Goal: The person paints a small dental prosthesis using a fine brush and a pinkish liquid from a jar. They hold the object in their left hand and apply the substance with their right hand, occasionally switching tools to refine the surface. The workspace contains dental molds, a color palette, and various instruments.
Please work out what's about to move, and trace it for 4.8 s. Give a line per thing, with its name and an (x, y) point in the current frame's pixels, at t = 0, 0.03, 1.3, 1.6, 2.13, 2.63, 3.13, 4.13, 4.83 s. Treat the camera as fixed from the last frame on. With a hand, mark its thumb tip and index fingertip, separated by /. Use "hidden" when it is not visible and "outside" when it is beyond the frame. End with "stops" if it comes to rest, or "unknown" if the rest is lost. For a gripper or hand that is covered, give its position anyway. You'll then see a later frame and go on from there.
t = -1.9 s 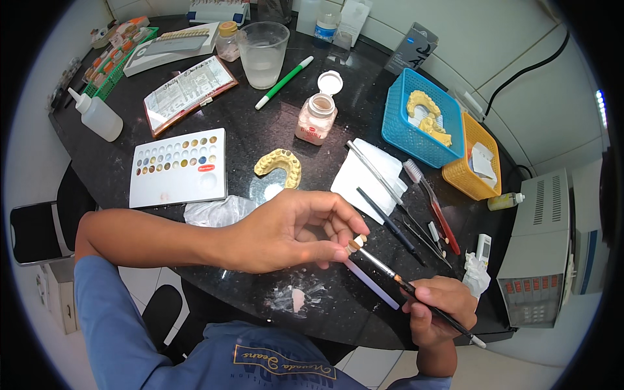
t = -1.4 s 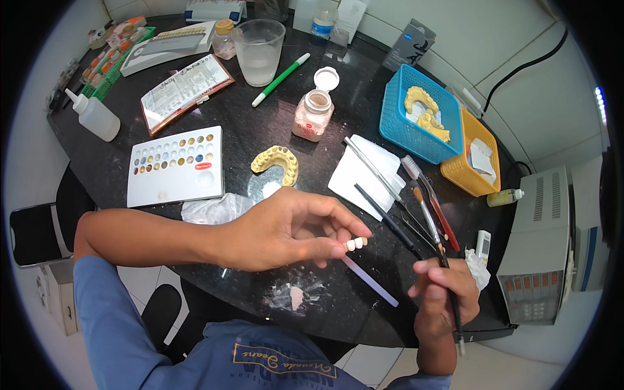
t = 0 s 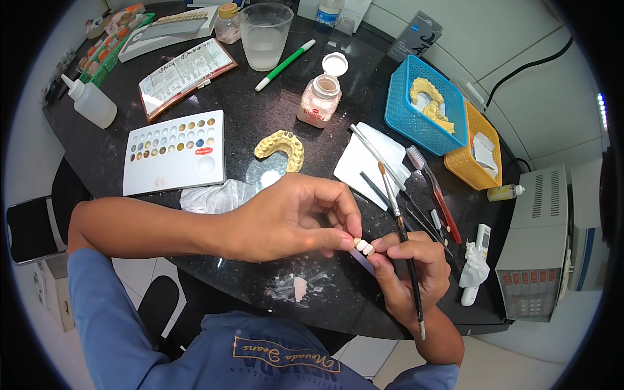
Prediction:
fine black paintbrush with white end: (407, 249) (406, 248) (404, 246) (425, 239) (410, 244) (409, 243) (410, 244) (406, 245) (511, 265)
left hand: (351, 246)/(354, 236) (351, 246)/(354, 235) (344, 268)/(365, 241) (347, 264)/(372, 226) (349, 258)/(368, 219) (352, 246)/(353, 237) unknown
right hand: (370, 255)/(392, 248) (370, 255)/(391, 248) (348, 272)/(391, 241) (400, 251)/(415, 240) (374, 253)/(399, 245) (373, 251)/(398, 244) (374, 252)/(399, 245) (376, 250)/(397, 243) (494, 273)/(515, 248)

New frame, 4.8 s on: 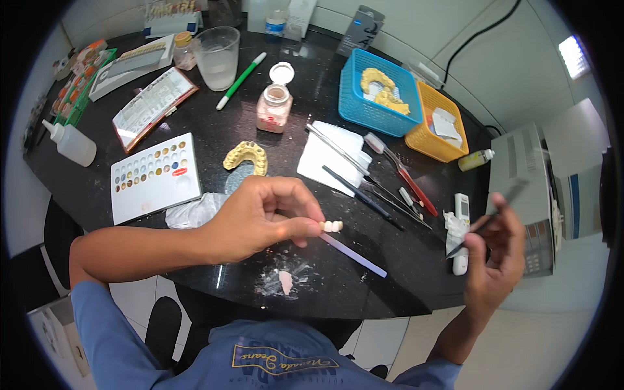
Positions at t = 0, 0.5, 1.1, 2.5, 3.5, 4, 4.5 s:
small white dental bridge: (331, 226) (307, 245) (290, 280) (299, 276) stops
fine black paintbrush with white end: (486, 222) (392, 243) stops
silver-handled scalpel: (343, 155) (343, 155) (343, 146) (341, 321) stops
left hand: (316, 231)/(315, 223) (293, 256)/(282, 241) (282, 296)/(276, 286) (291, 293)/(284, 287) (296, 295)/(289, 285) stops
right hand: (470, 234)/(487, 206) (404, 257)/(405, 241) (359, 157)/(357, 148) (321, 323)/(340, 311) stops

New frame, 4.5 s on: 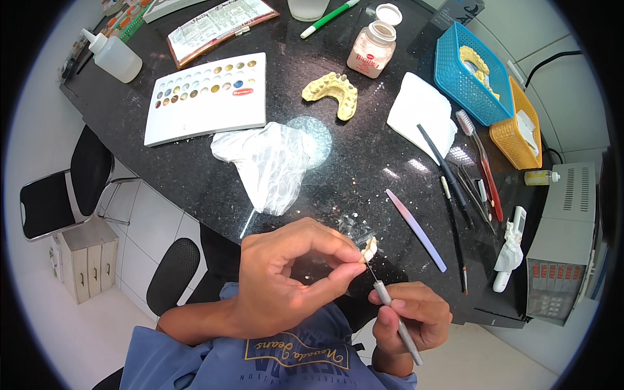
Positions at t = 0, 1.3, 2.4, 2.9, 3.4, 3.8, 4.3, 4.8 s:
silver-handled scalpel: (393, 311) (394, 312) (394, 311) (395, 311) (395, 311) (395, 312) (396, 310) (427, 308)
right hand: (370, 305)/(398, 298) (375, 308)/(400, 299) (380, 310)/(399, 300) (371, 308)/(400, 299) (380, 310)/(399, 299) (374, 307)/(399, 299) (376, 306)/(402, 297) (408, 318)/(439, 296)

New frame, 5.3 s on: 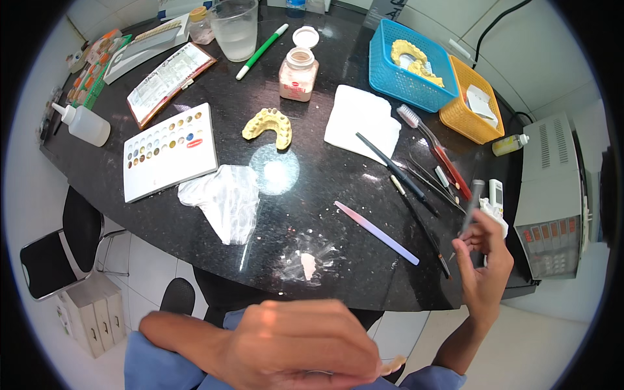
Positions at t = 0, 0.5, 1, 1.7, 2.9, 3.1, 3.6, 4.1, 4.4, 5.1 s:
small white dental bridge: (393, 366) (382, 200) (376, 207) (370, 218) (370, 222) (370, 222) (369, 224) (369, 224) (369, 222) (370, 219)
fine black paintbrush with white end: (422, 224) (425, 220) (501, 201) (464, 207) (456, 212) (460, 209) (458, 212) (456, 212) (456, 212) (463, 217)
silver-handled scalpel: (468, 217) (448, 209) stops
left hand: (364, 369)/(366, 360) (369, 208)/(366, 202) (367, 203)/(366, 201) (366, 212)/(367, 210) unknown
right hand: (462, 241)/(472, 220) (445, 249)/(448, 231) (491, 217)/(501, 205) (453, 222)/(458, 207) (441, 226)/(443, 214) (449, 224)/(449, 211) (446, 227)/(449, 214) (441, 226)/(443, 215) (445, 224)/(447, 211) (447, 225)/(450, 214)

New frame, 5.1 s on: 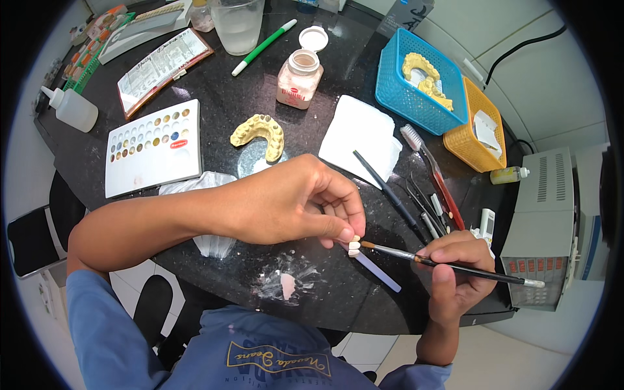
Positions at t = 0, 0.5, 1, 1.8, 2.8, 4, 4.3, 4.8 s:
small white dental bridge: (354, 247) (354, 246) (362, 235) (366, 236) (368, 239) stops
fine black paintbrush with white end: (451, 266) (453, 263) (412, 253) (406, 250) (406, 250) (410, 249) (421, 244) (414, 244)
left hand: (352, 239)/(354, 238) (352, 241)/(352, 236) (355, 231)/(356, 225) (352, 242)/(353, 230) (354, 242)/(357, 228) (360, 261)/(381, 227) (359, 256)/(384, 218) (358, 253)/(383, 209)
right hand: (433, 264)/(438, 252) (438, 264)/(442, 247) (373, 253)/(387, 236) (379, 238)/(384, 229) (376, 245)/(384, 237) (362, 251)/(388, 240) (388, 240)/(399, 229) (381, 238)/(391, 228)

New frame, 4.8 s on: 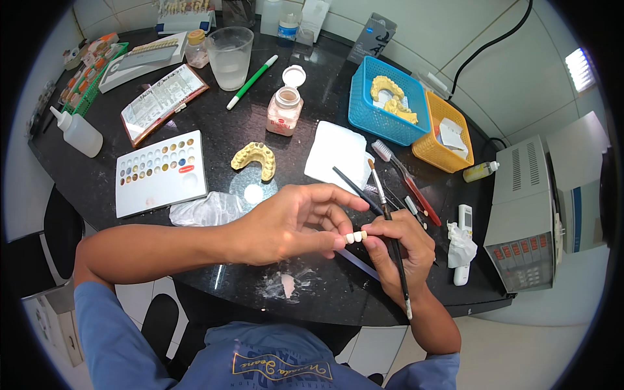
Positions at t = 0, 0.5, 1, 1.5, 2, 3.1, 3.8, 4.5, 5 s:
small white dental bridge: (355, 237) (354, 239) (357, 238) (357, 238) (358, 238) (325, 273) (287, 310) (294, 312) (296, 314)
fine black paintbrush with white end: (395, 241) (393, 239) (394, 238) (393, 238) (393, 239) (505, 238) (380, 231) stops
silver-handled scalpel: hidden hidden hidden hidden hidden (432, 243) (420, 239) (328, 337) (326, 338)
left hand: (345, 248)/(362, 212) (343, 245)/(359, 217) (345, 244)/(354, 231) (346, 245)/(351, 235) (345, 244)/(351, 238) (314, 274)/(317, 273) (279, 316)/(285, 308) (283, 318)/(290, 311) (286, 321)/(292, 312)
right hand: (364, 236)/(370, 226) (361, 239)/(369, 230) (363, 239)/(370, 229) (363, 239)/(370, 229) (364, 239)/(370, 229) (486, 240)/(483, 221) (432, 251)/(433, 241) (313, 336)/(325, 323) (308, 338)/(319, 326)

